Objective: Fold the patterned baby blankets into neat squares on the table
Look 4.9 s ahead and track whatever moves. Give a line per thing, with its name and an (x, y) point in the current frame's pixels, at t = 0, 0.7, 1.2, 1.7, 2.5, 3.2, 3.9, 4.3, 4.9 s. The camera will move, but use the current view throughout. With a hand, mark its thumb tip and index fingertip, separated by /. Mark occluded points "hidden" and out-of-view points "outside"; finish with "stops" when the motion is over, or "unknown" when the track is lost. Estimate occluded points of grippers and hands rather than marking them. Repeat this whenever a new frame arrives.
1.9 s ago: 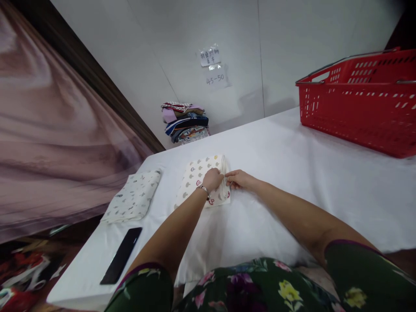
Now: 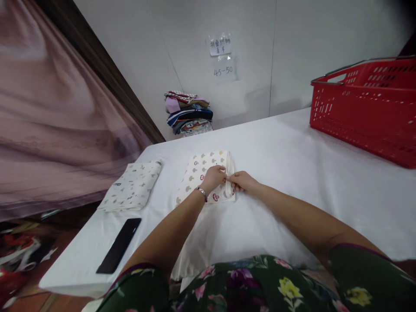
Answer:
left hand: (226, 177)/(226, 170) (225, 176)/(226, 170) (225, 172)/(225, 170) (225, 177)/(223, 170) (227, 186)/(226, 190) (226, 190)/(225, 193) (231, 190)/(230, 194) (222, 178)/(224, 181) (230, 172)/(225, 174)

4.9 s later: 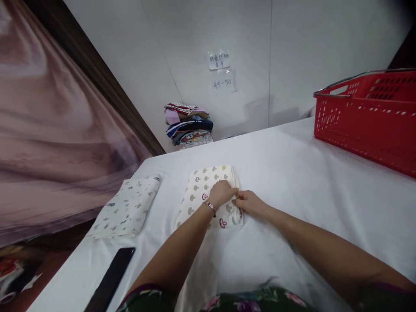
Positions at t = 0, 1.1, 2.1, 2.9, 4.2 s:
right hand: (234, 203)/(241, 204) (237, 197)/(238, 198) (238, 194)/(242, 197) (237, 193)/(236, 194) (238, 194)/(238, 196)

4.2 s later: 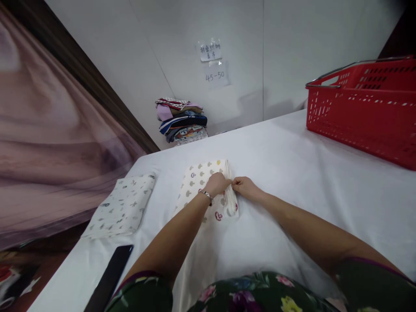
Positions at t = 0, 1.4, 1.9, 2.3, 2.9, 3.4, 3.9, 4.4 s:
left hand: (228, 182)/(225, 186) (225, 182)/(228, 186) (223, 175)/(224, 168) (230, 168)/(228, 162) (229, 160)/(224, 160) (226, 161)/(225, 158) (230, 183)/(229, 173) (235, 201)/(230, 186)
right hand: (233, 187)/(233, 189) (230, 185)/(230, 177) (232, 189)/(228, 178) (233, 188)/(226, 180) (232, 187)/(226, 178) (232, 187)/(227, 177) stops

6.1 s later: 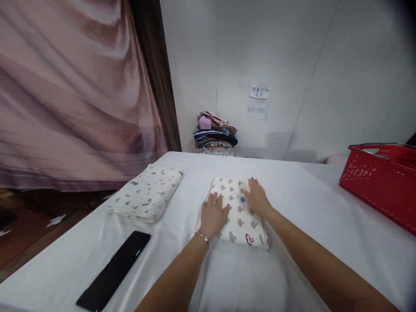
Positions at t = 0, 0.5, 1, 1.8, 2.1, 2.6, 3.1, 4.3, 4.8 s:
cream mushroom-patterned baby blanket: (234, 209) (235, 210) (234, 211) (234, 208) (234, 209) (236, 207) (240, 218) stops
left hand: (228, 206)/(222, 195) (227, 207)/(222, 196) (226, 206)/(222, 196) (218, 201)/(213, 195) (214, 205)/(208, 205) (217, 206)/(210, 204) (222, 214)/(213, 207) (230, 192)/(222, 184) (230, 191)/(223, 184)
right hand: (246, 190)/(250, 180) (243, 190)/(250, 183) (234, 191)/(237, 184) (246, 237)/(240, 217) (258, 246)/(246, 228) (269, 239)/(255, 230) (275, 256)/(259, 236) (247, 196)/(250, 186) (261, 187)/(260, 187)

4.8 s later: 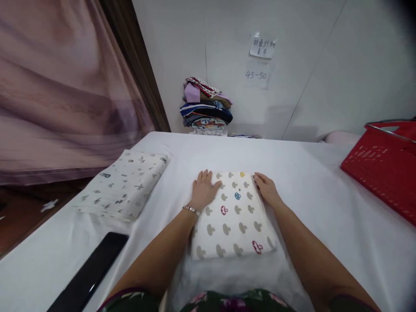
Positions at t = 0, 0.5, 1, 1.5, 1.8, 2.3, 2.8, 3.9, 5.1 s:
left hand: (219, 182)/(212, 172) (218, 182)/(212, 172) (219, 182)/(212, 172) (218, 182)/(211, 172) (218, 182)/(211, 172) (218, 182)/(211, 172) (219, 182)/(212, 172) (214, 180)/(209, 172) (220, 196)/(215, 183)
right hand: (255, 176)/(253, 174) (251, 180)/(255, 187) (251, 184)/(255, 189) (250, 185)/(253, 186) (250, 184)/(252, 183) (250, 185)/(253, 189) (250, 186)/(254, 190) (255, 194)/(259, 197) (230, 187)/(237, 173)

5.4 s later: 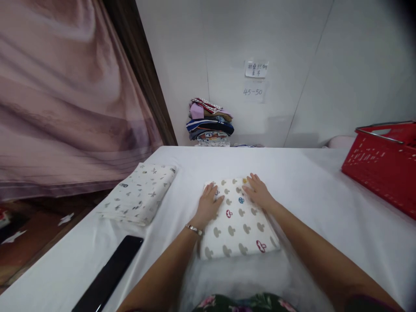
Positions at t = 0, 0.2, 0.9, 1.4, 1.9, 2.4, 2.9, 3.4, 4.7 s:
cream mushroom-patterned baby blanket: (235, 214) (235, 214) (235, 213) (227, 196) stops
left hand: (221, 196)/(216, 186) (211, 188)/(204, 183) (214, 176)/(209, 174) (207, 183)/(202, 178) (256, 231)/(258, 210) (256, 223)/(256, 211) (252, 190)/(246, 193) stops
right hand: (244, 188)/(246, 178) (258, 192)/(260, 183) (254, 196)/(259, 184) (249, 192)/(255, 181) (259, 207)/(261, 194) (263, 203)/(261, 202) (257, 194)/(256, 196) (257, 197)/(254, 198) (252, 197)/(249, 197)

